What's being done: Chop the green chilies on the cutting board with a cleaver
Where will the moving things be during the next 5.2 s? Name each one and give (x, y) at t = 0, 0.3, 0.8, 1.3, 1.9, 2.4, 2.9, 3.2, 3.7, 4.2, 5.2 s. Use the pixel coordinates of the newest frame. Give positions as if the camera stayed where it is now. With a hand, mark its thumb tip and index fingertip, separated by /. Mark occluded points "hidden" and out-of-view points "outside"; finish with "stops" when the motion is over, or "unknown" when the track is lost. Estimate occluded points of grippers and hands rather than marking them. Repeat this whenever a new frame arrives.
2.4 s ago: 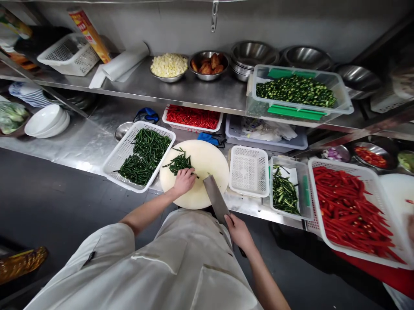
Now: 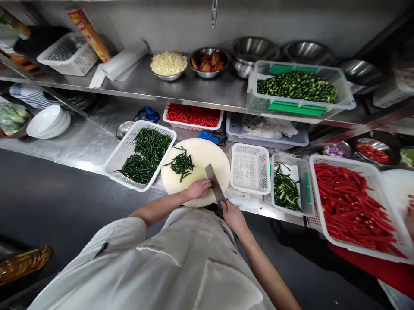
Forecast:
steel cleaver: (216, 188) (222, 195) (213, 195) (221, 198) (213, 201) (221, 198) (212, 187) (220, 198) (219, 196) (212, 201) (215, 188)
green chili pepper: hidden hidden hidden hidden hidden hidden (186, 174) (192, 184) (207, 185) hidden hidden
left hand: (210, 188)/(214, 188) (209, 188)/(213, 188) (189, 175)/(189, 172) (208, 192)/(212, 191) (180, 178)/(181, 175) (207, 190)/(211, 189) (189, 179)/(191, 174) (190, 185)/(193, 183) (205, 187)/(209, 187) (189, 170)/(192, 167) (205, 188)/(209, 188)
right hand: (224, 202)/(223, 205) (228, 205)/(226, 210) (222, 207)/(221, 212) (229, 210)/(228, 215) (224, 212)/(223, 220) (229, 211)/(229, 215) (220, 202)/(219, 206) (228, 209)/(227, 215) (227, 207)/(226, 210) (222, 212)/(221, 219) (222, 202)/(221, 205)

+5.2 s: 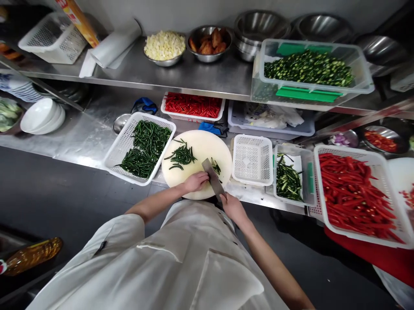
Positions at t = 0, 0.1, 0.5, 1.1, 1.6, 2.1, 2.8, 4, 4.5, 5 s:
steel cleaver: (215, 183) (212, 179) (214, 194) (220, 191) (215, 186) (216, 184) (213, 174) (220, 187) (210, 170) (218, 189)
green chili pepper: hidden hidden hidden hidden (196, 166) (208, 182) (207, 184) hidden hidden hidden
left hand: (206, 182)/(209, 182) (206, 183)/(209, 183) (191, 162)/(195, 159) (206, 181)/(210, 181) (198, 166)/(199, 160) (203, 182)/(207, 181) (202, 180)/(206, 178) (205, 180)/(209, 178) (204, 180)/(209, 180) (195, 176)/(199, 175)
right hand: (222, 196)/(222, 198) (219, 191)/(218, 195) (224, 204)/(224, 212) (227, 204)/(227, 208) (222, 197)/(221, 204) (223, 199)/(224, 204) (218, 187)/(216, 192) (229, 202)/(230, 207) (216, 184)/(217, 188) (225, 201)/(225, 210)

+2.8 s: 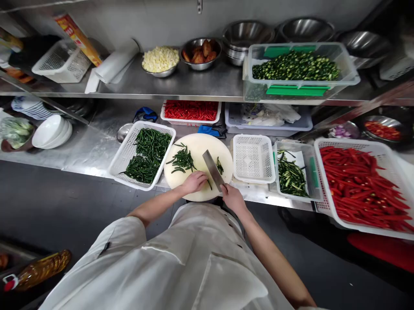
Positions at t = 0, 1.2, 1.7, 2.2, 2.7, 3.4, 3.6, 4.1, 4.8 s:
steel cleaver: (215, 173) (222, 186) (212, 170) (221, 188) (222, 191) (218, 193) (218, 182) (218, 186) (216, 182)
green chili pepper: hidden hidden hidden (197, 175) (211, 182) hidden hidden hidden hidden
green chili pepper: hidden hidden hidden hidden hidden (190, 168) (199, 176) (208, 178) hidden
left hand: (205, 180)/(209, 178) (207, 180)/(212, 178) (207, 180)/(211, 179) (197, 176)/(201, 175) (208, 184)/(212, 183) (190, 169)/(192, 166) (195, 177)/(200, 174) (207, 183)/(211, 182) (200, 180)/(203, 178)
right hand: (221, 186)/(220, 191) (233, 200)/(234, 204) (219, 182)/(220, 186) (229, 199)/(229, 208) (230, 202)/(230, 205) (227, 200)/(229, 212) (226, 196)/(226, 205) stops

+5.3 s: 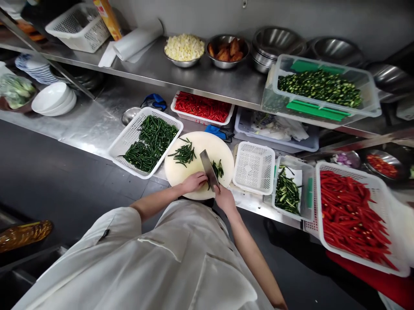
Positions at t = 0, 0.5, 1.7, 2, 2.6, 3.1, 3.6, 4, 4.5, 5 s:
steel cleaver: (210, 172) (216, 189) (217, 183) (217, 193) (210, 192) (215, 188) (215, 186) (215, 189) (219, 185) (223, 184)
green chili pepper: hidden hidden (201, 174) (207, 182) hidden hidden hidden hidden hidden hidden
green chili pepper: hidden hidden hidden hidden hidden hidden hidden (193, 161) (208, 178) (211, 180)
left hand: (206, 182)/(209, 181) (194, 177)/(197, 175) (199, 175)/(204, 174) (204, 184)/(208, 185) (194, 158)/(193, 156) (204, 183)/(207, 183) (205, 183)/(209, 183) (193, 168)/(195, 164) (204, 181)/(207, 180) (206, 183)/(210, 182)
right hand: (216, 187)/(215, 191) (223, 202)/(221, 208) (222, 197)/(221, 202) (224, 207)/(223, 211) (218, 204)/(217, 212) (222, 204)/(221, 207) (220, 199)/(219, 202) (222, 203)/(220, 210) (227, 201)/(226, 205) (230, 200)/(229, 205)

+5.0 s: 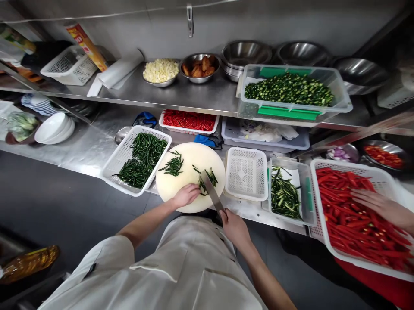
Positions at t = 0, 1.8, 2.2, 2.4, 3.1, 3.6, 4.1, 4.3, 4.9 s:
steel cleaver: (213, 195) (204, 203) (202, 213) (197, 198) (200, 208) (197, 197) (205, 209) (200, 210) (194, 206)
green chili pepper: hidden hidden hidden hidden hidden hidden (186, 189) (194, 200) hidden
left hand: (197, 195)/(202, 193) (187, 191)/(190, 191) (191, 198)/(195, 198) (191, 198)/(195, 198) (190, 200)/(194, 199) (190, 199)/(194, 199) (184, 189)/(188, 189) (192, 200)/(196, 200) (180, 174)/(182, 171)
right hand: (221, 212)/(222, 218) (208, 219)/(208, 227) (206, 227)/(206, 235) (201, 213)/(202, 223) (204, 225)/(205, 231) (201, 210)/(200, 219) (207, 225)/(207, 235) (206, 226)/(207, 233) (201, 221)/(202, 231)

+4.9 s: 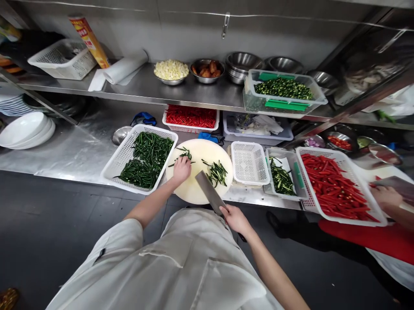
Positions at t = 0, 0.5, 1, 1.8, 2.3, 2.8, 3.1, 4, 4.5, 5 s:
steel cleaver: (212, 195) (217, 195) (219, 199) (209, 188) (213, 195) (209, 184) (215, 198) (216, 200) (210, 192) (210, 190)
left hand: (191, 167)/(193, 165) (205, 190)/(207, 190) (203, 189)/(206, 189) (188, 176)/(189, 174) (202, 192)/(205, 191) (194, 181)/(196, 180) (180, 174)/(181, 170) (205, 194)/(208, 195) (201, 188)/(204, 188) (186, 167)/(186, 166)
right hand: (221, 207)/(223, 217) (226, 207)/(227, 213) (229, 211)/(230, 220) (217, 200)/(218, 209) (223, 208)/(224, 214) (216, 198)/(216, 206) (223, 209)/(227, 220) (222, 211)/(222, 217) (216, 202)/(216, 208) (216, 203)/(217, 213)

